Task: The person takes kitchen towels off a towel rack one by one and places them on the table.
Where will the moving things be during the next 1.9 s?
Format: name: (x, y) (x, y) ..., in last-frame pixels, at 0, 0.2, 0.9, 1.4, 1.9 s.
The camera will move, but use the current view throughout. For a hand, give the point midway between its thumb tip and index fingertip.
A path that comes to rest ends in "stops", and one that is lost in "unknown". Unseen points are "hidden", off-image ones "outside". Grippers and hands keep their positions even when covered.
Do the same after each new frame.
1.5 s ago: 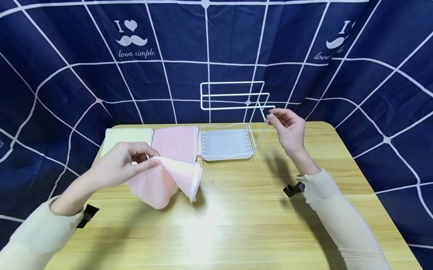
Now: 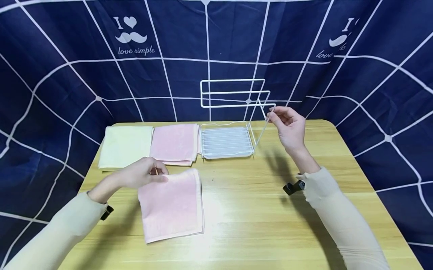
pink kitchen towel: (172, 207) (173, 205) (173, 200) stops
left hand: (172, 182) (173, 178) (176, 171) (177, 168) (176, 166)

